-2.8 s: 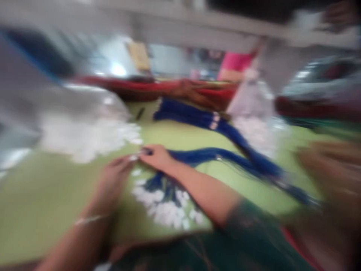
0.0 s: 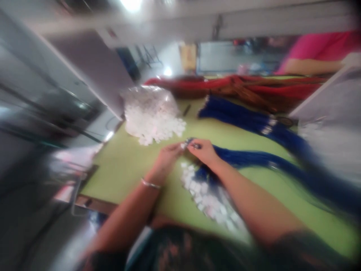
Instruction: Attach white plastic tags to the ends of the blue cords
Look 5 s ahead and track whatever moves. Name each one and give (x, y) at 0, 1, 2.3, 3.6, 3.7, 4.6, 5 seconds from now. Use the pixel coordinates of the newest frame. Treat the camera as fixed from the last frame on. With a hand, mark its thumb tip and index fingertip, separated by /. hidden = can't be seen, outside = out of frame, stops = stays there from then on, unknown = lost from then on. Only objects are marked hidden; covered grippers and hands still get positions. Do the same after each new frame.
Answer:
white plastic tag: (183, 145) (185, 149) (182, 147) (188, 166) (190, 174) hidden hidden
left hand: (185, 148)/(186, 144) (185, 150)/(184, 148) (180, 147)/(182, 144) (190, 168)/(190, 169) (190, 172)/(190, 174) (163, 141)/(165, 139) (172, 152)/(176, 151)

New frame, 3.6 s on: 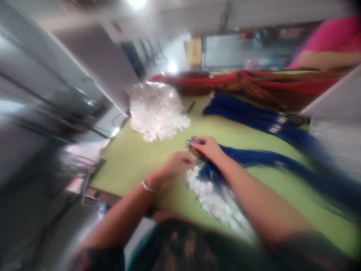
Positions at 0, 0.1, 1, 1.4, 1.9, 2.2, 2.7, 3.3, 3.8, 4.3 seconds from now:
white plastic tag: (191, 163) (193, 171) hidden hidden hidden hidden hidden hidden hidden hidden
white plastic tag: hidden hidden hidden hidden hidden hidden hidden hidden (176, 143) (183, 150)
left hand: (194, 165)/(193, 166) (193, 169)/(194, 171) (167, 138)/(169, 135) (176, 149)/(180, 148) (187, 152)/(187, 147) (185, 151)/(185, 148) (186, 154)/(185, 152) (178, 145)/(181, 143) (177, 147)/(176, 141) (184, 149)/(184, 150)
right hand: (191, 145)/(195, 149) (189, 147)/(194, 151) (191, 150)/(192, 151) (191, 149)/(193, 151) (191, 151)/(193, 152) (191, 154)/(193, 155) (192, 153)/(194, 155) (189, 147)/(190, 150) (188, 149)/(189, 151) (189, 151)/(189, 153)

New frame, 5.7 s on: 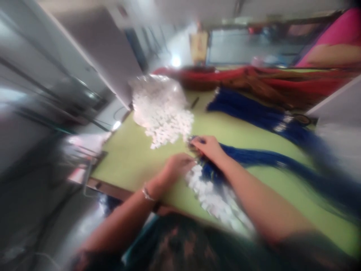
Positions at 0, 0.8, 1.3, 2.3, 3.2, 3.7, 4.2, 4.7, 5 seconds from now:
white plastic tag: hidden (185, 139) (187, 145) (190, 145) hidden hidden hidden hidden hidden
white plastic tag: hidden hidden hidden hidden hidden (170, 140) (188, 144) stops
left hand: (194, 163)/(193, 164) (183, 140)/(185, 138) (187, 145)/(188, 146) (189, 146)/(188, 147) (179, 148)/(180, 148) (172, 142)/(173, 138) (188, 148)/(189, 143) (188, 148)/(188, 147) (186, 145)/(186, 146)

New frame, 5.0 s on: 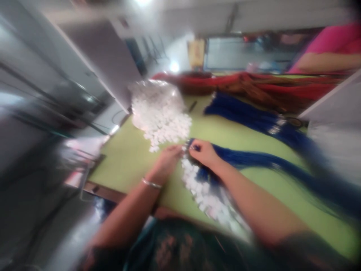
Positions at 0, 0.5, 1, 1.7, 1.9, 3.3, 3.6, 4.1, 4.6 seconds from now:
white plastic tag: hidden hidden hidden hidden (158, 147) (185, 148) (186, 148) (187, 148) (194, 163)

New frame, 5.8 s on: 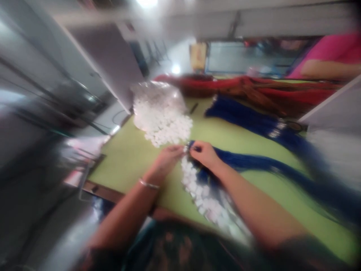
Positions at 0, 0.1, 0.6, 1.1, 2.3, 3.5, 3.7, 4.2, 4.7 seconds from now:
white plastic tag: hidden hidden hidden hidden (172, 145) (187, 149) (188, 150) (189, 151) hidden
left hand: (186, 151)/(185, 149) (186, 151)/(185, 150) (186, 153)/(185, 151) (188, 154)/(186, 152) (175, 145)/(174, 145) (188, 150)/(187, 150) (189, 153)/(187, 151) (190, 154)/(188, 153) (177, 143)/(177, 142)

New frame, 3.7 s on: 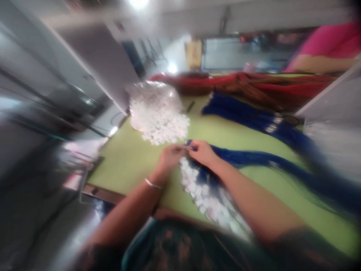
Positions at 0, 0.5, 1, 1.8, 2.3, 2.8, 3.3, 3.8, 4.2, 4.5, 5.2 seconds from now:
left hand: (186, 151)/(185, 150) (187, 153)/(186, 152) (174, 142)/(175, 142) (185, 151)/(184, 150) (185, 151)/(184, 150) (184, 150)/(181, 149) (186, 153)/(183, 151) (180, 152)/(181, 151) (168, 141)/(170, 139) (169, 141)/(170, 139) (171, 143)/(170, 138)
right hand: (189, 152)/(191, 153) (190, 153)/(190, 155) (189, 149)/(186, 148) (190, 150)/(189, 151) (189, 149)/(190, 151) (189, 150)/(191, 153) (190, 150)/(193, 154) (188, 147)/(189, 149) stops

